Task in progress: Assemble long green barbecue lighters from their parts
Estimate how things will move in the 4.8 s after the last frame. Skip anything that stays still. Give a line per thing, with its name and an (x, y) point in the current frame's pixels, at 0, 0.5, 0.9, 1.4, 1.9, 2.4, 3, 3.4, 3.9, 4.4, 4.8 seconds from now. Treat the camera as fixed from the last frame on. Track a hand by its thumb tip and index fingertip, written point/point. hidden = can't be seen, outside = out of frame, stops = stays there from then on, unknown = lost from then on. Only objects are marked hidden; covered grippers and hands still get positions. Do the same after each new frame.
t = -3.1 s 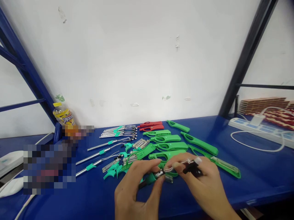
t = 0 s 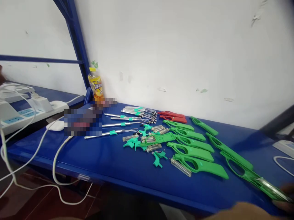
green lighter shell half: hidden hidden hidden (182, 160) (182, 160) (177, 159) (179, 158) (201, 142) (197, 143) (186, 145) (162, 128)
clear fuel tank: hidden hidden hidden (186, 160) (186, 159) (186, 155) (188, 155) (216, 145) (208, 146) (195, 149) (231, 143)
black-handled screwdriver: hidden hidden hidden (214, 173) (215, 175) (214, 172) (218, 173) (254, 166) (241, 163) (223, 168) (271, 165)

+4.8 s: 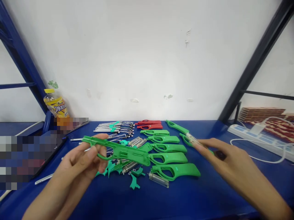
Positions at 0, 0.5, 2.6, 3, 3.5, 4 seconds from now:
green lighter shell half: (119, 152) (100, 152) (148, 199) (144, 178) (145, 173) (143, 170)
green lighter shell half: (145, 149) (145, 149) (151, 199) (146, 177) (148, 171) (147, 170)
clear fuel tank: (195, 141) hidden (197, 166) stops
black-handled screwdriver: (221, 155) hidden (189, 203) (188, 197) (188, 192) (188, 195)
left hand: (98, 143)/(104, 138) (77, 143)/(86, 133) (128, 176)/(144, 165) (121, 158)/(134, 153) (127, 155)/(138, 147) (128, 161)/(140, 149)

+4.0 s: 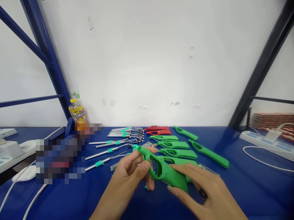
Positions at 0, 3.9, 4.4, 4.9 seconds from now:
green lighter shell half: (159, 170) (234, 157) stops
green lighter shell half: (164, 169) (234, 154) stops
black-handled screwdriver: (203, 193) (199, 206) (198, 205) (192, 208)
left hand: (151, 158)/(157, 150) (173, 184)/(177, 199) (176, 185)/(179, 192) (171, 183)/(173, 201)
right hand: (171, 185)/(167, 168) (185, 182)/(192, 206) (181, 183)/(190, 206) (178, 190)/(186, 210)

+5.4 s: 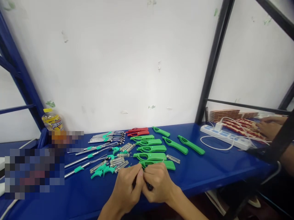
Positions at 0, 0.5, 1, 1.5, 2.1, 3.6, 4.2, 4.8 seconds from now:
black-handled screwdriver: (149, 186) (147, 185) (146, 184) (145, 183) (145, 183) stops
right hand: (142, 178)/(148, 190) (141, 178)/(144, 188) (139, 176)/(143, 185) stops

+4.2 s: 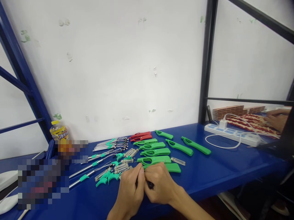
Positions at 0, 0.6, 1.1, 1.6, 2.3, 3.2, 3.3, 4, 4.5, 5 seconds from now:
green lighter shell half: (197, 147) (197, 147) (197, 147) (197, 147) (193, 145) (154, 168) (153, 168) (144, 155) (146, 156) (149, 164)
green lighter shell half: (197, 145) (197, 145) (197, 145) (197, 145) (193, 144) (161, 166) (161, 166) (191, 140) (197, 147) (194, 149)
black-handled screwdriver: (150, 185) (150, 184) (154, 182) hidden hidden (185, 166) (188, 165) (212, 143) (211, 146) (211, 143)
left hand: (141, 168)/(142, 183) (142, 168)/(142, 184) (140, 169)/(141, 185) (143, 169)/(138, 186) (142, 166)/(138, 182) (144, 161)/(148, 159) (145, 161)/(148, 159) (132, 155)/(133, 152) (132, 156)/(134, 151) (138, 158)/(140, 156)
right hand: (144, 179)/(148, 190) (143, 179)/(148, 189) (143, 172)/(150, 184) (203, 142)/(208, 144) (198, 148)/(200, 144) (168, 179)/(167, 163) (169, 177)/(168, 162) (196, 145)/(199, 148) (200, 144)/(205, 148) (200, 138)/(195, 139)

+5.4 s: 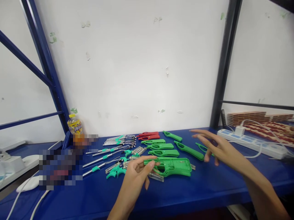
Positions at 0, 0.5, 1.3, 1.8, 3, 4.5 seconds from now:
green lighter shell half: (168, 165) (172, 152) (173, 147) (164, 158) (163, 165) (163, 166)
metal nozzle tube with teal collar and wires: (95, 169) (95, 169) (95, 168) (95, 159) (128, 168) (127, 173)
black-handled screwdriver: (214, 143) (198, 151) (201, 148) (187, 155) (184, 160) (187, 157)
left hand: (156, 159)/(157, 158) (130, 154)/(134, 149) (91, 168)/(98, 166) (93, 160)/(99, 155) (125, 170)/(134, 163) (125, 175)/(131, 169)
right hand: (197, 136)/(191, 131) (179, 146)/(190, 160) (183, 142)/(193, 156) (171, 150)/(183, 165) (166, 155)/(180, 171) (168, 153)/(178, 168)

